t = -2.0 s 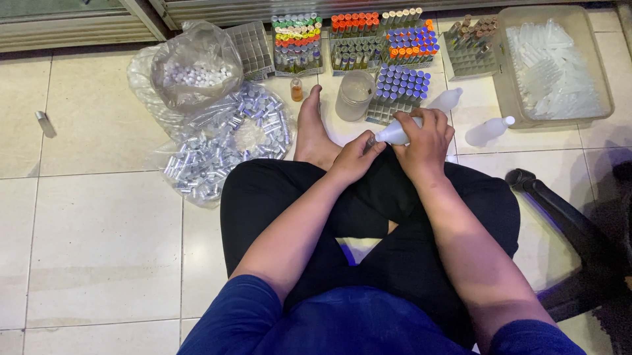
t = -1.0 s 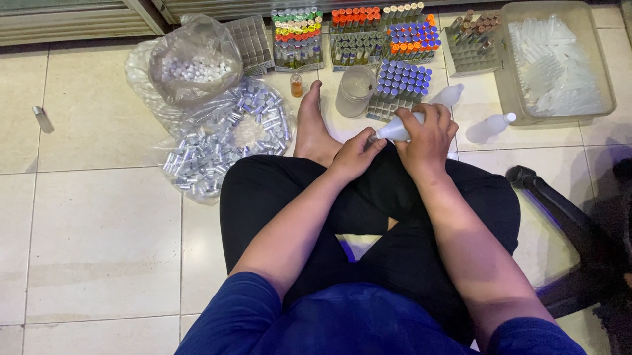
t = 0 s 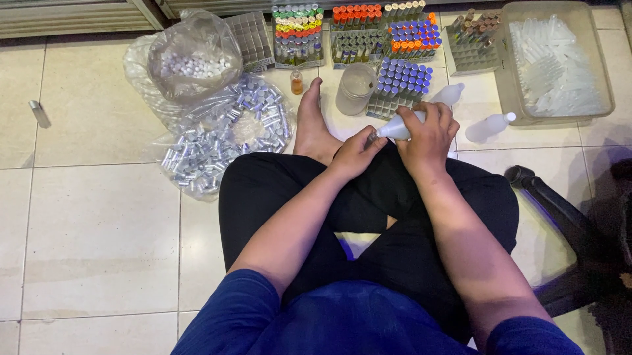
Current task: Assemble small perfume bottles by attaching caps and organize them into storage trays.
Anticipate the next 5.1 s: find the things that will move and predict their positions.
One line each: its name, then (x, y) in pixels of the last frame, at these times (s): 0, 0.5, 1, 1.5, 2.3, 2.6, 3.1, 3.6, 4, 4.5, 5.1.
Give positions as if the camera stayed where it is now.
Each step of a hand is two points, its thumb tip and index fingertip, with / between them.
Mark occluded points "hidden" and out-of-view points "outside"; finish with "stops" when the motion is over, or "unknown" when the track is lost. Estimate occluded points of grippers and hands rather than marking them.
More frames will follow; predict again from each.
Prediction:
translucent plastic squeeze bottle: (399, 125) (399, 125) (400, 126) (401, 125) (398, 131) (422, 123) (461, 123) (454, 125) stops
small glass perfume vial: (370, 139) (371, 139) (371, 138) (372, 138) (371, 140) (367, 135) (363, 124) (363, 125) (363, 128) (354, 131) (344, 128)
left hand: (386, 139)/(375, 145) (386, 137)/(376, 145) (387, 137)/(376, 145) (386, 136)/(377, 146) (389, 136)/(378, 142) (380, 132)/(374, 136) (374, 124)/(372, 127) (376, 121)/(375, 125) (378, 123)/(379, 126) (369, 129)/(369, 132) (356, 125)/(350, 132)
right hand: (401, 132)/(399, 113) (401, 131)/(399, 113) (401, 130)/(399, 112) (401, 130)/(399, 112) (393, 141)/(396, 116) (407, 132)/(424, 108) (452, 126)/(460, 115) (447, 127)/(458, 120) (441, 124)/(455, 120) (441, 137)/(454, 127) (460, 150)/(462, 153)

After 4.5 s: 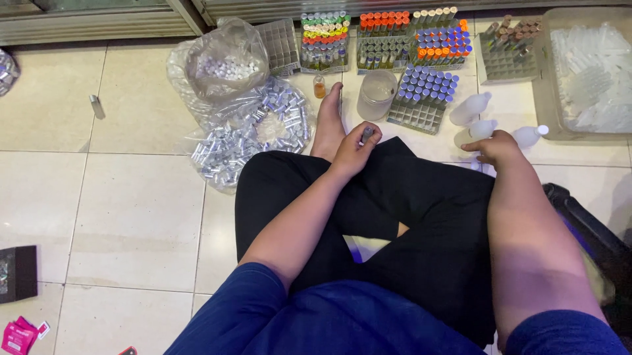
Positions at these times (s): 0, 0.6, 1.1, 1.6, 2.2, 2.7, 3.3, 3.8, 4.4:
small glass perfume vial: (365, 135) (354, 131) (294, 115) (242, 120) (211, 122) (209, 124) (214, 126) (312, 129) hidden
white roller-ball plug: hidden hidden hidden hidden hidden (227, 74) (237, 65) (313, 118) hidden
left hand: (380, 134)/(380, 137) (366, 129)/(360, 136) (301, 113)/(303, 114) (250, 116)/(254, 114) (220, 118)/(220, 112) (216, 119)/(217, 114) (222, 120)/(224, 115) (320, 121)/(322, 119) (366, 173)/(369, 175)
right hand: (461, 146)/(478, 138) (479, 161)/(481, 164) (394, 127)/(397, 132) (296, 120)/(301, 117) (226, 73)/(220, 70) (228, 77)/(224, 73) (233, 65)/(238, 68) (312, 124)/(311, 110) (360, 169)/(363, 166)

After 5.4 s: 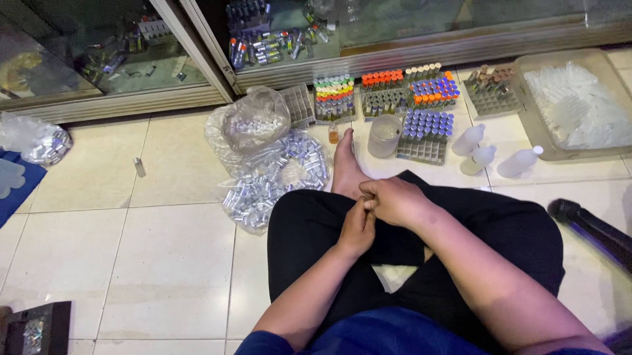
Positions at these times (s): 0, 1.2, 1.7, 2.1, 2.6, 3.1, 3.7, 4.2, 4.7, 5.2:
small glass perfume vial: hidden hidden hidden hidden (286, 162) (257, 169) (261, 172) (283, 166) (335, 169) (378, 190)
white roller-ball plug: hidden hidden hidden hidden (286, 156) (257, 164) (261, 166) (285, 159) hidden hidden
silver metal cap: hidden hidden hidden hidden hidden hidden hidden (295, 143) (343, 159) (392, 182)
left hand: (372, 206)/(373, 214) (378, 208)/(382, 205) (376, 211)/(378, 213) (371, 202)/(371, 206) (293, 160)/(296, 161) (265, 163)/(265, 160) (268, 165)/(267, 163) (293, 162)/(292, 158) (349, 169)/(346, 162) (392, 191)/(394, 188)
right hand: (365, 206)/(361, 200) (380, 202)/(386, 208) (380, 211)/(387, 215) (372, 202)/(378, 206) (331, 167)/(331, 164) (286, 171)/(281, 168) (284, 172)/(281, 169) (296, 145)/(297, 134) (346, 162)/(344, 153) (394, 180)/(396, 181)

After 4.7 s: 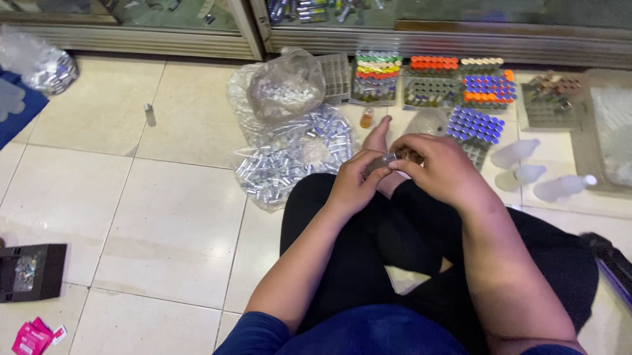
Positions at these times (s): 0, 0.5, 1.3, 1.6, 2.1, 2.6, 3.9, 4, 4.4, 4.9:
small glass perfume vial: (375, 166) (420, 199) (452, 216) (456, 228) (461, 222) (504, 209) (449, 219) (446, 220) (445, 229) (507, 226)
silver metal cap: (389, 158) (440, 194) (469, 213) (475, 226) (485, 221) (528, 208) (467, 218) (463, 218) (464, 218) (530, 221)
left hand: (392, 169)/(389, 159) (437, 204)/(439, 201) (464, 228)/(453, 213) (457, 230)/(453, 223) (469, 229)/(466, 207) (448, 146)/(507, 158) (406, 152)/(420, 152) (431, 156)/(432, 140) (441, 166)/(476, 203) (409, 169)/(445, 193)
right hand: (393, 162)/(391, 151) (444, 193)/(443, 193) (477, 216)/(471, 200) (461, 222)/(468, 222) (471, 209)/(472, 213) (519, 199)/(518, 198) (529, 195)/(535, 202) (443, 213)/(447, 209) (448, 215)/(447, 211) (524, 219)/(521, 218)

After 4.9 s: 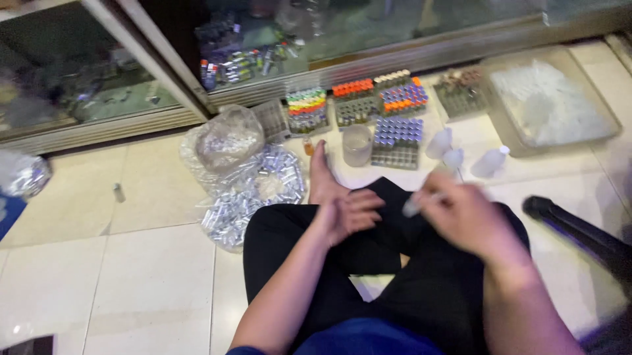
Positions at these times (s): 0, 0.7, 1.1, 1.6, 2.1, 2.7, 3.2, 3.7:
small glass perfume vial: (412, 207) (384, 238) (398, 220) (380, 210) (364, 201) (397, 146) (393, 146) (389, 145)
silver metal cap: (428, 198) (392, 227) (411, 206) (395, 199) (380, 193) (402, 142) (393, 142) (390, 139)
left hand: (332, 182)/(373, 194) (347, 183)/(392, 200) (338, 182)/(381, 194) (330, 172)/(369, 179) (361, 161)/(389, 179) (352, 173)/(355, 181) (354, 172)/(356, 180) (353, 178)/(353, 185)
right hand: (421, 198)/(422, 197) (384, 226)/(378, 215) (400, 212)/(392, 207) (414, 181)/(419, 179) (362, 192)/(362, 186) (400, 147)/(399, 143) (394, 148)/(392, 141) (400, 158)/(401, 156)

